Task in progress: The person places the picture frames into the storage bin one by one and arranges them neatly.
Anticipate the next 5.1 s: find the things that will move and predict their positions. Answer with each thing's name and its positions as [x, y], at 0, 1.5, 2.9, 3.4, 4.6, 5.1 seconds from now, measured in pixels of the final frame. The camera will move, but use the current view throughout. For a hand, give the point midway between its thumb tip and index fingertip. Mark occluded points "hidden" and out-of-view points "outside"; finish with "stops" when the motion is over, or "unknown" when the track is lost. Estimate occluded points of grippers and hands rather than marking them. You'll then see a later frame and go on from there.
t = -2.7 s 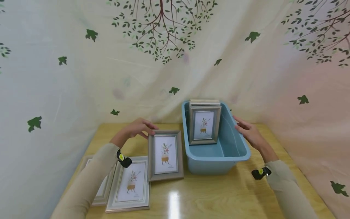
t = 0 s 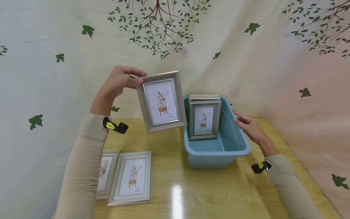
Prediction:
dark silver picture frame with plant print: [162, 102] [205, 105] [204, 118] [203, 121] [203, 124] [203, 124]
left hand: [145, 78] [193, 84] [196, 100] [197, 104] [197, 107] [197, 108]

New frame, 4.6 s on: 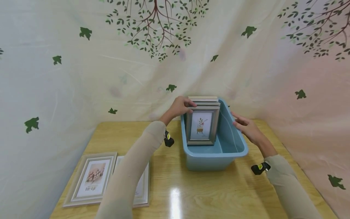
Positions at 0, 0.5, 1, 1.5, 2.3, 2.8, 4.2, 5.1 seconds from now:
left hand: [195, 109] [195, 110] [196, 110] [195, 109] [191, 104] [177, 110] [135, 149] [134, 158]

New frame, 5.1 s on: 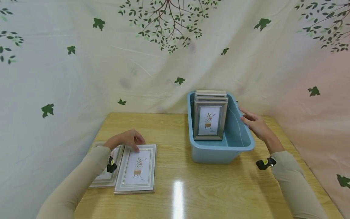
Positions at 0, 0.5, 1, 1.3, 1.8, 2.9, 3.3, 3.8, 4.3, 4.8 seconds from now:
white picture frame with plant print: [138, 167] [138, 169] [139, 169] [140, 168] [142, 165] [144, 164] [145, 163] [148, 154] [151, 139] [155, 126]
left hand: [142, 148] [139, 149] [140, 149] [143, 147] [145, 143] [147, 139] [147, 138] [147, 129] [146, 116] [147, 103]

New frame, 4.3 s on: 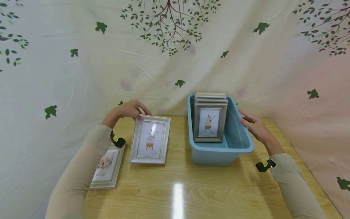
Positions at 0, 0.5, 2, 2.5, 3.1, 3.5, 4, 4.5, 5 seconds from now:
white picture frame with plant print: [151, 139] [155, 127] [171, 96] [184, 95] [199, 93] [207, 96] [212, 103] [212, 114] [211, 122]
left hand: [147, 117] [148, 104] [159, 73] [171, 71] [185, 71] [194, 74] [201, 82] [203, 93] [204, 103]

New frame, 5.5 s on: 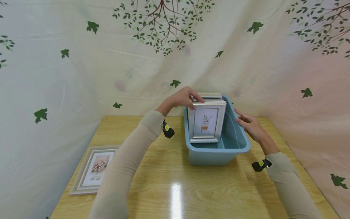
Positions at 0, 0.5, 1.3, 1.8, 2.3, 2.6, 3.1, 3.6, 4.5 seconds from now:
left hand: [199, 105] [198, 106] [199, 110] [200, 111] [200, 109] [196, 104] [178, 106] [151, 116] [116, 137]

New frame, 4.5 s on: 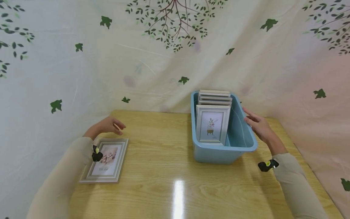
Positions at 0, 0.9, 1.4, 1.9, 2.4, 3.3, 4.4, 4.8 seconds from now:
silver picture frame with pink flower photo: [107, 160] [107, 160] [106, 159] [107, 159] [126, 153] [143, 149] [153, 138] [157, 135]
left hand: [125, 130] [118, 140] [116, 142] [118, 141] [125, 135] [136, 130] [151, 118] [157, 115]

